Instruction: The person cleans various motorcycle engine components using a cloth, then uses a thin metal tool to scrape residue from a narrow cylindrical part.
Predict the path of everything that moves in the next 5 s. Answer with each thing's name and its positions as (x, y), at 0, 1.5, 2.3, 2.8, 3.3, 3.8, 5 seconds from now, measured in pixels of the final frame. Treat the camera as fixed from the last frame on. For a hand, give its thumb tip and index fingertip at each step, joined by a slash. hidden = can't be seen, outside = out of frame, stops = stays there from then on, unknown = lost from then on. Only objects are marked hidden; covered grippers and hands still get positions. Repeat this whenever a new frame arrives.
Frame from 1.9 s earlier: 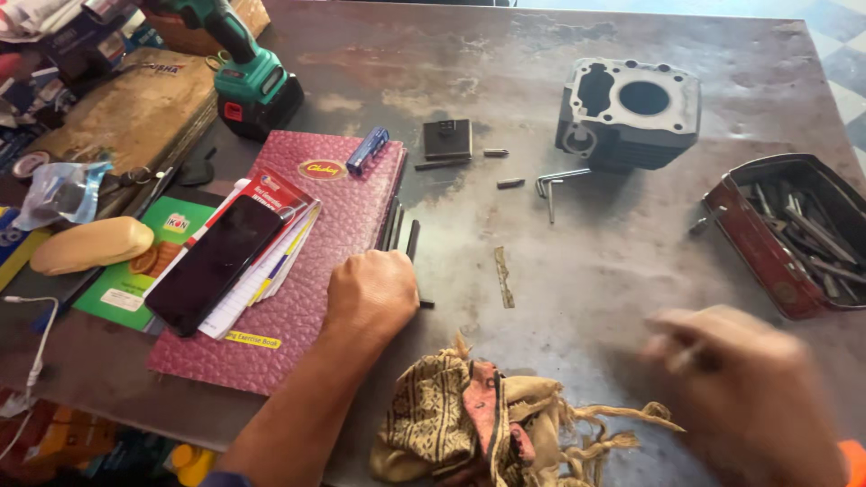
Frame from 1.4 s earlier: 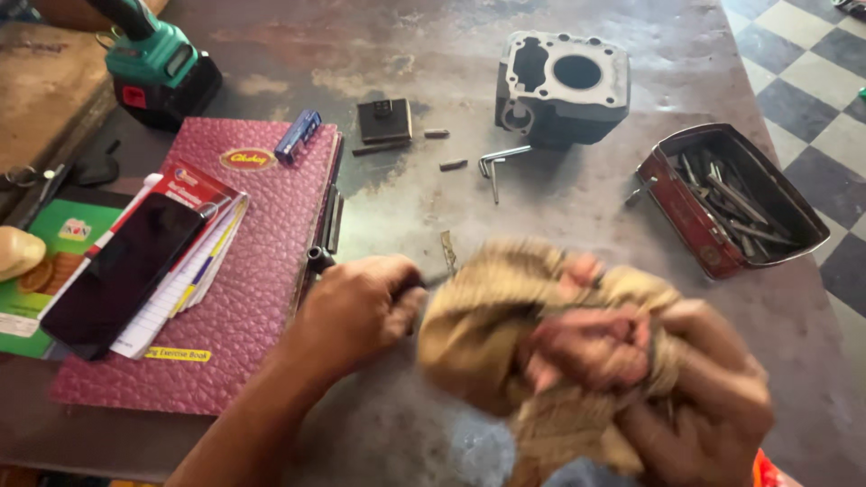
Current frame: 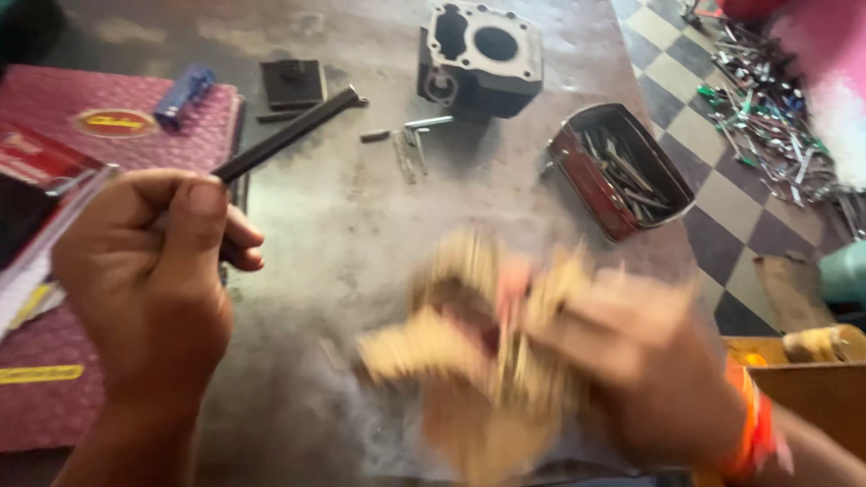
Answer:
tan patterned cloth rag: (474, 352) (502, 311) (496, 286) (446, 351) (451, 364) (447, 371) (445, 363)
long black hex key: (277, 139) (533, 240) (461, 266) (422, 280) (469, 332) (468, 327) (454, 309)
left hand: (211, 182)/(225, 205) (479, 308)/(494, 281) (420, 310)/(407, 292) (381, 316)/(380, 302) (459, 351)/(425, 357) (452, 347)/(442, 338) (448, 329)/(437, 321)
right hand: (557, 342)/(519, 310) (490, 309)/(481, 298) (500, 346)/(494, 312) (535, 331)/(549, 254) (518, 346)/(505, 314) (516, 332)/(519, 320) (509, 325)/(518, 306)

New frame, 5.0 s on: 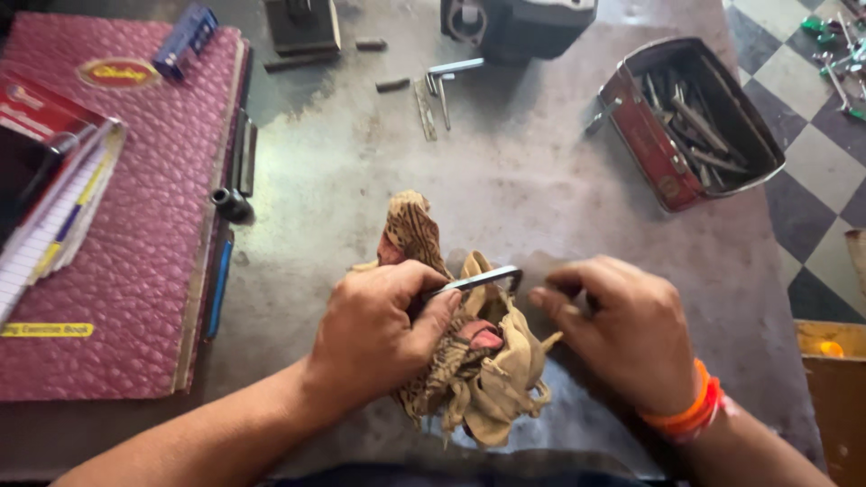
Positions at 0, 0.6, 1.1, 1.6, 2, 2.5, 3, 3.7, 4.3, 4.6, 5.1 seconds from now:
tan patterned cloth rag: (457, 338) (488, 350) (481, 354) (477, 344) stops
long black hex key: (471, 281) (506, 296) (523, 300) (495, 296) (492, 296) (494, 292) (488, 293) stops
left hand: (462, 302)/(451, 293) (499, 334)/(491, 301) (474, 325)/(480, 284) (457, 311)/(466, 283) (460, 305)/(462, 285) (458, 297)/(458, 282) (457, 297)/(458, 280) (448, 299)/(452, 282) (451, 301)/(455, 286) (456, 303)/(457, 287) (450, 299)/(455, 281)
right hand: (533, 301)/(545, 281) (536, 322)/(515, 289) (581, 298)/(559, 275) (542, 305)/(537, 285) (618, 271)/(620, 207) (548, 315)/(543, 292) (535, 314)/(525, 288) (515, 318)/(503, 288) (518, 321)/(503, 290) (531, 323)/(518, 290) (533, 323)/(518, 292)

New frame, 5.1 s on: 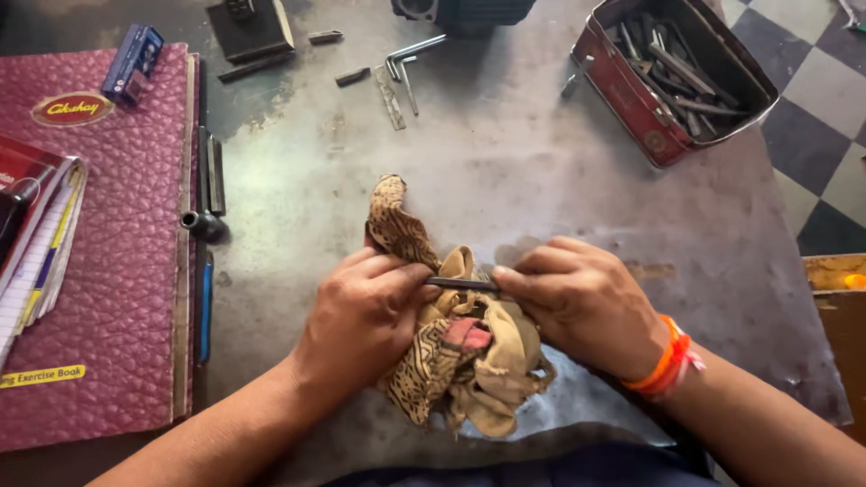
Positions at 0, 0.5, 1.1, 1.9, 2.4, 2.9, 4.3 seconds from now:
right hand: (513, 302)/(493, 273) (509, 304)/(487, 276) (499, 305)/(478, 281) (483, 305)/(457, 281) (517, 309)/(496, 279) (538, 300)/(510, 277) (512, 310)/(491, 283)

